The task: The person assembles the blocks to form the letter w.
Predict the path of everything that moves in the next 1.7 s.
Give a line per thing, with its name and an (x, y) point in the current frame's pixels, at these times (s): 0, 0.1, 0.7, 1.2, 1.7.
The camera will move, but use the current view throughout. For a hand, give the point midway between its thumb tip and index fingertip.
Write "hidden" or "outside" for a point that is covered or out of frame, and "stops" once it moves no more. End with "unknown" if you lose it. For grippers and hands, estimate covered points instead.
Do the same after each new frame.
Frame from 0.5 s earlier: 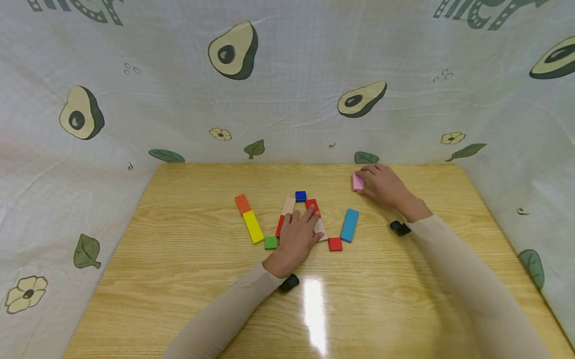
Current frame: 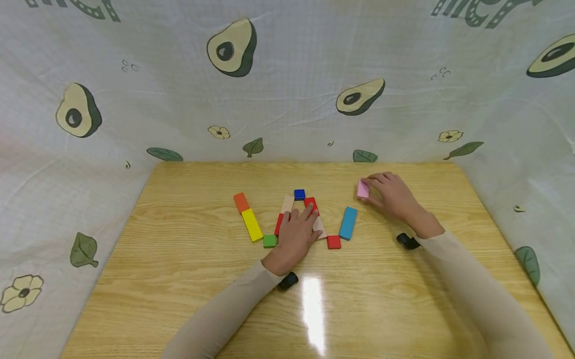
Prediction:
pink rectangular block: (363, 189) (363, 191) (358, 198) stops
right hand: (367, 190) (368, 192) (363, 199) stops

